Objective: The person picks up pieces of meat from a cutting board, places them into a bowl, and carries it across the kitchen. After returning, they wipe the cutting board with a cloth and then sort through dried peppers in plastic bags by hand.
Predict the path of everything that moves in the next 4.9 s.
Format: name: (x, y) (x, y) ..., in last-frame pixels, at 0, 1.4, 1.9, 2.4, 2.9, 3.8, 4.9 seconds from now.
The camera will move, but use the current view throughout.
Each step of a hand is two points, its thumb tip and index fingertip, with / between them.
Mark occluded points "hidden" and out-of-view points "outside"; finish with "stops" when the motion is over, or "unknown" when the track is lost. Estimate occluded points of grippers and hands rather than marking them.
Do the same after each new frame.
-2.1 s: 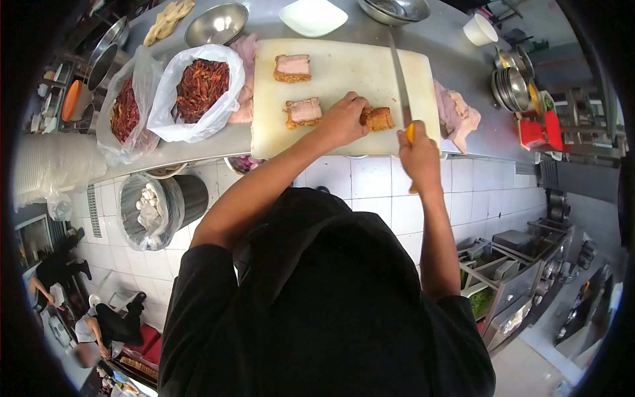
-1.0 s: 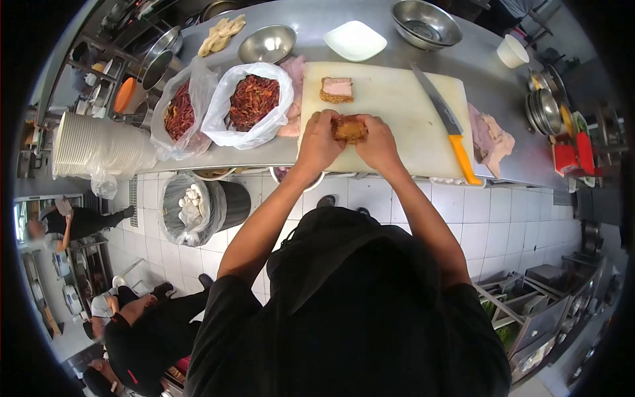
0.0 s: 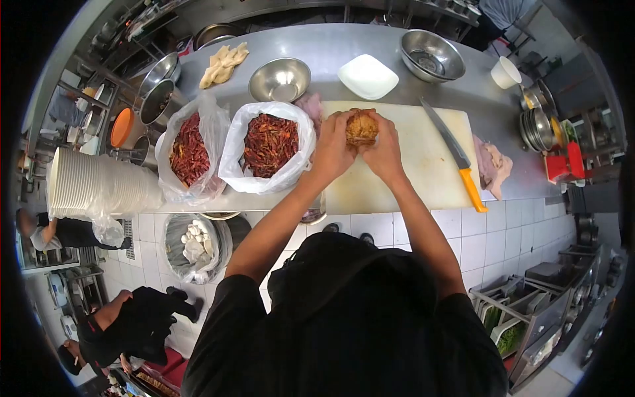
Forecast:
browned roast pork piece: (362, 127) (366, 78) (371, 75) (317, 149) (200, 336) outside hidden
white square bowl: (368, 76) (368, 76) (374, 78) (313, 166) (200, 340) outside hidden
left hand: (353, 145)/(351, 114) (348, 82)/(346, 77) (293, 169)/(289, 152) (355, 380)/(357, 379) outside outside/(339, 394) (258, 336)/(255, 322)
right hand: (365, 145)/(373, 115) (392, 78)/(388, 72) (395, 72)/(388, 71) (300, 184)/(283, 176) (200, 329)/(197, 329) outside outside

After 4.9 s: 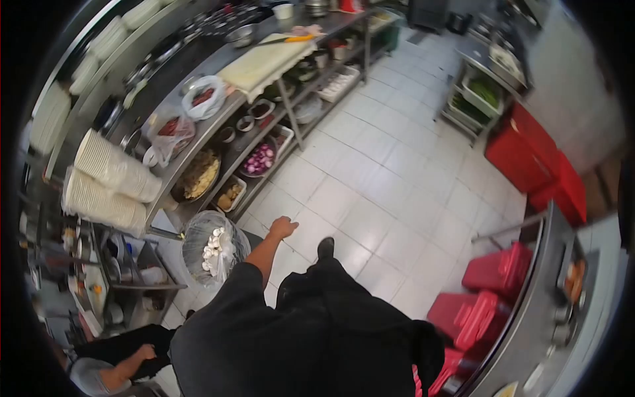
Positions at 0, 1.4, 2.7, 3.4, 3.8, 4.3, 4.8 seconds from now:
knife with orange handle: (288, 40) (280, 42) (268, 76) (227, 188) (240, 196) (298, 69) (276, 62)
left hand: (298, 224)/(289, 222) (231, 86)/(231, 93) (248, 108)/(244, 115) (268, 236)/(267, 250) (291, 241)/(291, 254) (258, 134)/(252, 140) (272, 176)/(271, 187)
right hand: (433, 341)/(433, 343) (293, 39)/(292, 33) (281, 63)/(277, 67) (234, 172)/(226, 177) (253, 182)/(245, 186) (309, 51)/(303, 55) (283, 53)/(282, 53)

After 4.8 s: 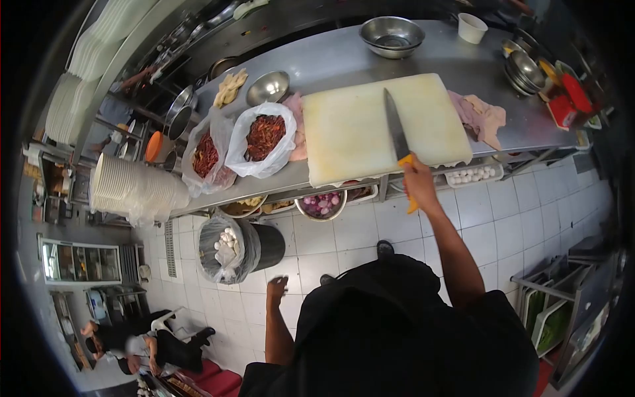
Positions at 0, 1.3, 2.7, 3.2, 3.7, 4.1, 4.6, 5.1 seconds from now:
knife with orange handle: (400, 142) (242, 246) (521, 207) (538, 144) (443, 167) (489, 191) (519, 217) (519, 218)
pale pink cloth: (488, 120) hidden (486, 124) (490, 81) (412, 147) (337, 125) (396, 88) (422, 120)
left hand: (287, 277)/(284, 276) (277, 368)/(279, 370) (498, 126)/(499, 115) (497, 66)/(495, 66) (424, 135)/(412, 133) (347, 114)/(318, 99) (409, 95)/(413, 83) (460, 125)/(465, 118)
right hand: (406, 163)/(410, 151) (248, 254)/(245, 250) (501, 245)/(514, 232) (529, 184)/(540, 169) (471, 204)/(463, 184) (503, 239)/(503, 216) (506, 267)/(517, 245) (499, 267)/(513, 248)

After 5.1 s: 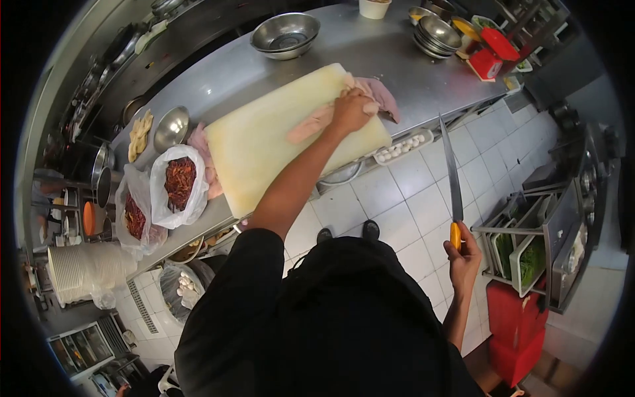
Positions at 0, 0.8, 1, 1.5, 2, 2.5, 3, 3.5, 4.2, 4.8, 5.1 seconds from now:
knife with orange handle: (455, 194) (394, 149) (396, 149) (370, 141) (324, 121) (310, 112) stops
pale pink cloth: (332, 113) (270, 154) (263, 154) (243, 152) (179, 296) (278, 104) (409, 73) (405, 81) stops
white paper tub: (374, 7) (374, 7) (374, 7) (374, 7) (374, 7) (374, 7) (374, 7) (375, 9) (282, 219) (231, 389) outside
left hand: (371, 112)/(375, 104) (266, 168)/(265, 154) (249, 166)/(258, 156) (232, 164)/(233, 156) (176, 301)/(177, 305) (297, 98)/(288, 87) (426, 81)/(420, 63) (293, 194)/(274, 197) (390, 344)/(393, 348) (389, 382)/(393, 383) (412, 335)/(414, 330)
right hand: (447, 246)/(456, 224) (405, 196)/(408, 171) (404, 199)/(409, 174) (383, 184)/(383, 159) (356, 148)/(342, 131) (372, 81)/(369, 76) (385, 10)/(384, 15) (367, 4)/(370, 5) (299, 102)/(293, 98) (220, 376)/(223, 375) outside

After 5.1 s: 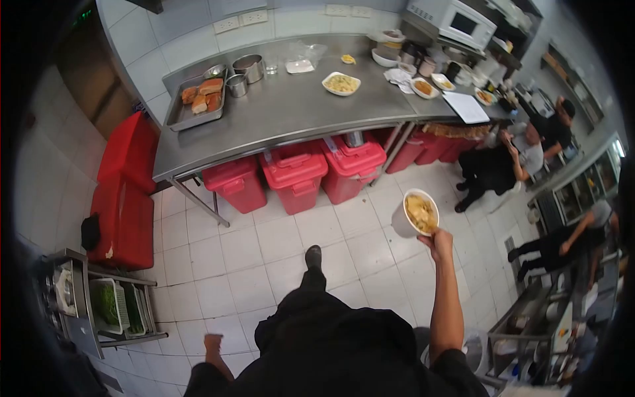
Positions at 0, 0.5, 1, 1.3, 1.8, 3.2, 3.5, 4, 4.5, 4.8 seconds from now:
white paper tub: (416, 213) (391, 99) (388, 83) hidden hidden hidden hidden hidden hidden hidden
left hand: (223, 335)/(221, 341) (248, 220)/(242, 218) (345, 346)/(339, 349) (381, 360)/(377, 370) (418, 396)/outside outside outside unknown
right hand: (432, 231)/(427, 230) (403, 106)/(401, 105) (382, 117)/(382, 109) (365, 124)/(371, 112) (332, 309)/(323, 308) outside outside unknown

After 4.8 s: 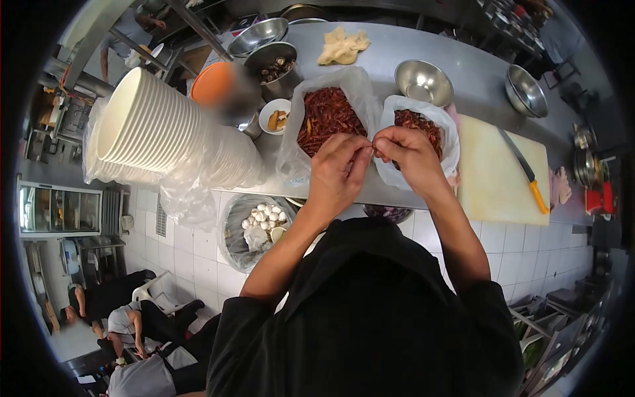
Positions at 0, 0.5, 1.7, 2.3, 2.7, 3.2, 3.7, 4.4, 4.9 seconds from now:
dried red chili pepper: hidden hidden (325, 172) (377, 170) hidden hidden hidden hidden hidden
left hand: (367, 150)/(367, 144) (329, 131)/(330, 120) (318, 180)/(318, 169) (372, 179)/(373, 168) (266, 232)/(261, 225) (307, 214)/(303, 200) (404, 171)/(409, 159) (288, 132)/(287, 118) (238, 194)/(236, 185)
right hand: (376, 143)/(373, 146) (390, 143)/(389, 136) (432, 147)/(430, 143) (385, 173)/(384, 170) (431, 149)/(436, 148) (441, 145)/(440, 144) (420, 170)/(419, 166) (378, 148)/(380, 137) (327, 190)/(319, 185)

